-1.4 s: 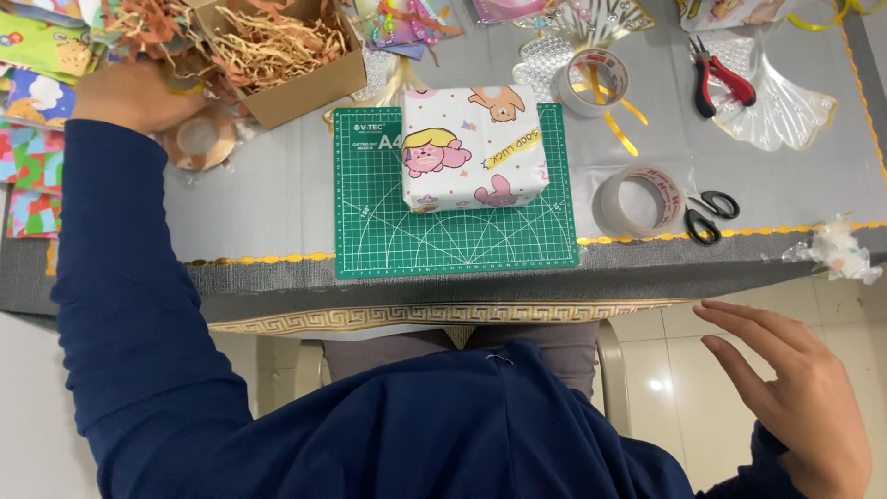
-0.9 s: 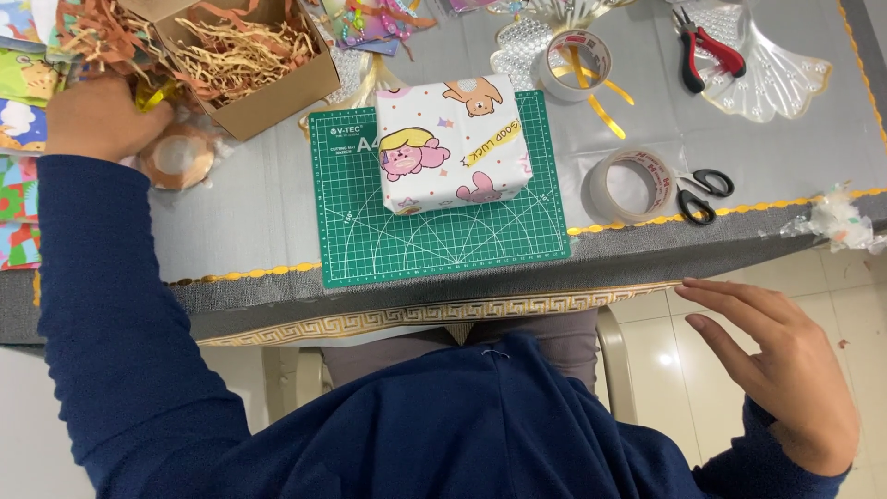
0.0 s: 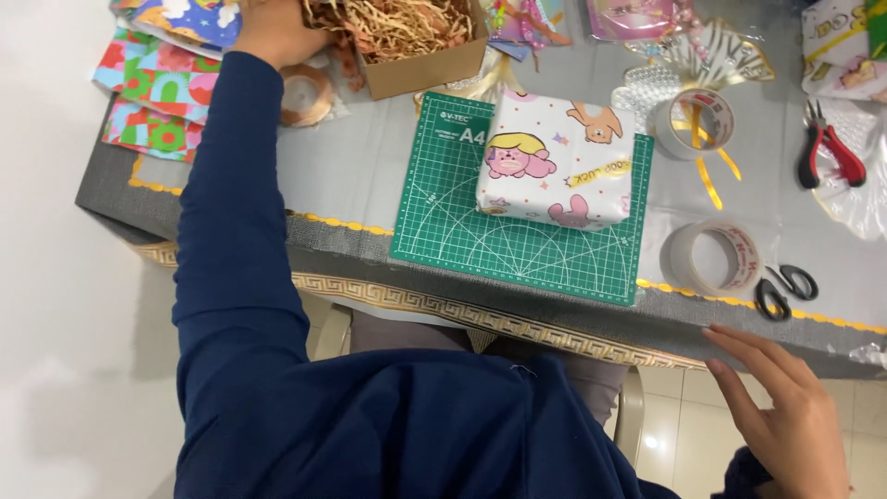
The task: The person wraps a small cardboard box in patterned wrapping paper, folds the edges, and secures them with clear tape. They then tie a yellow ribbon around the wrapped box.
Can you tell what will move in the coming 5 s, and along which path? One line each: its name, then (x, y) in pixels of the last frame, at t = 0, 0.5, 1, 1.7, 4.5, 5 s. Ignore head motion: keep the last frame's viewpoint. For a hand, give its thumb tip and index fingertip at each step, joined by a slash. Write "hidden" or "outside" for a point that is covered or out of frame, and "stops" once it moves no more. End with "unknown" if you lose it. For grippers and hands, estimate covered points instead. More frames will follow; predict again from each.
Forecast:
yellow ribbon: hidden hidden hidden (588, 56) (493, 165) (511, 219)
right hand: (712, 365)/(707, 333) (670, 339)/(664, 308) (612, 253)/(594, 185) (619, 65)/(607, 56) outside (768, 305)/(768, 297)

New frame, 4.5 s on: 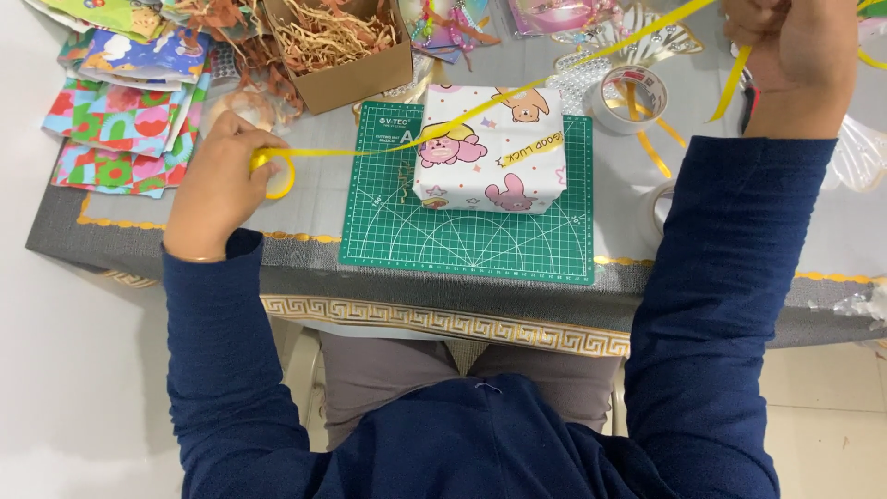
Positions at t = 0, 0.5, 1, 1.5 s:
yellow ribbon: (464, 118) (486, 161) (482, 194) (474, 194)
left hand: (270, 165)/(282, 146) (243, 166)/(273, 154) (369, 193)/(371, 137) (360, 209)/(341, 168)
right hand: outside/(795, 0) (712, 184)/(712, 179) (677, 160)/(679, 168) (778, 183)/(789, 175)

